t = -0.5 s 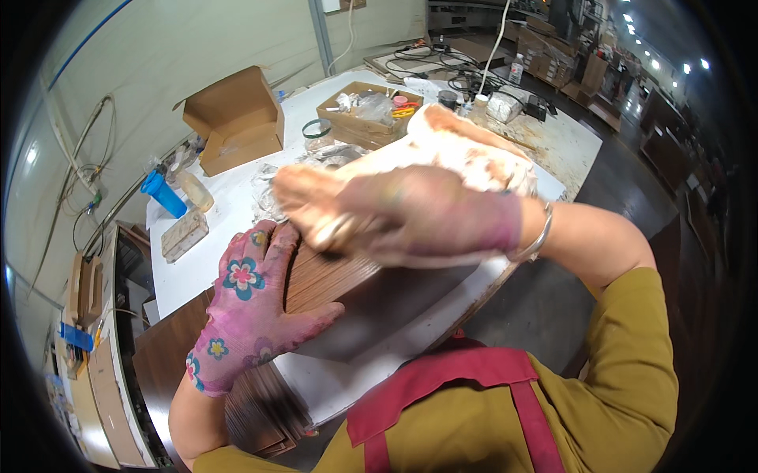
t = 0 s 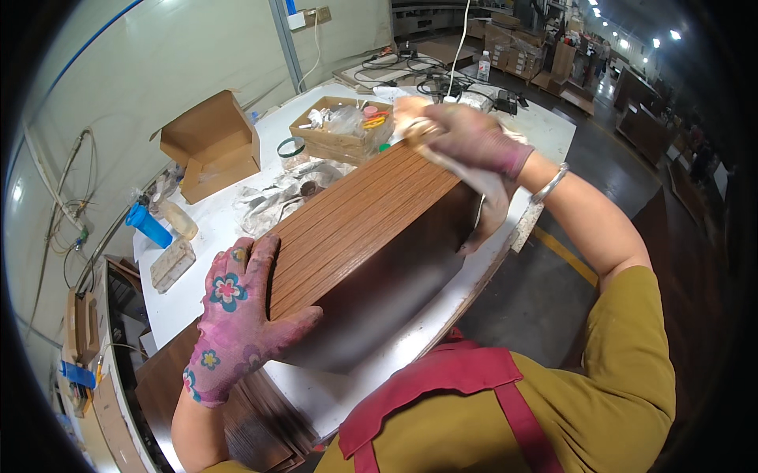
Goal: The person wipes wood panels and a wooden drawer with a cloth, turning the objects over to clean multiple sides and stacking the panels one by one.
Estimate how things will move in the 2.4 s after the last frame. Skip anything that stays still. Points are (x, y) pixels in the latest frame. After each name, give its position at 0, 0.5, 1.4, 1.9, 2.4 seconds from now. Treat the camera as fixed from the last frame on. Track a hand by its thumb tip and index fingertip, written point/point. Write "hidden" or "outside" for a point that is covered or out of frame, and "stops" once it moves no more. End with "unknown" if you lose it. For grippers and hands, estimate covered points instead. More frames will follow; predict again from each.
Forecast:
stained white cloth: (468, 166) (479, 178) (410, 171) (509, 186) (520, 164)
stack of brown wood panels: (370, 246) (379, 254) (365, 283) (388, 248) (392, 243)
left hand: (301, 319)/(263, 243) (314, 355)/(284, 266) (310, 358)/(282, 270) (315, 366)/(289, 277) (322, 362)/(287, 279)
right hand: (411, 155)/(403, 137) (423, 157)/(420, 147) (382, 190)/(368, 157) (450, 139)/(454, 135) (503, 103)/(496, 100)

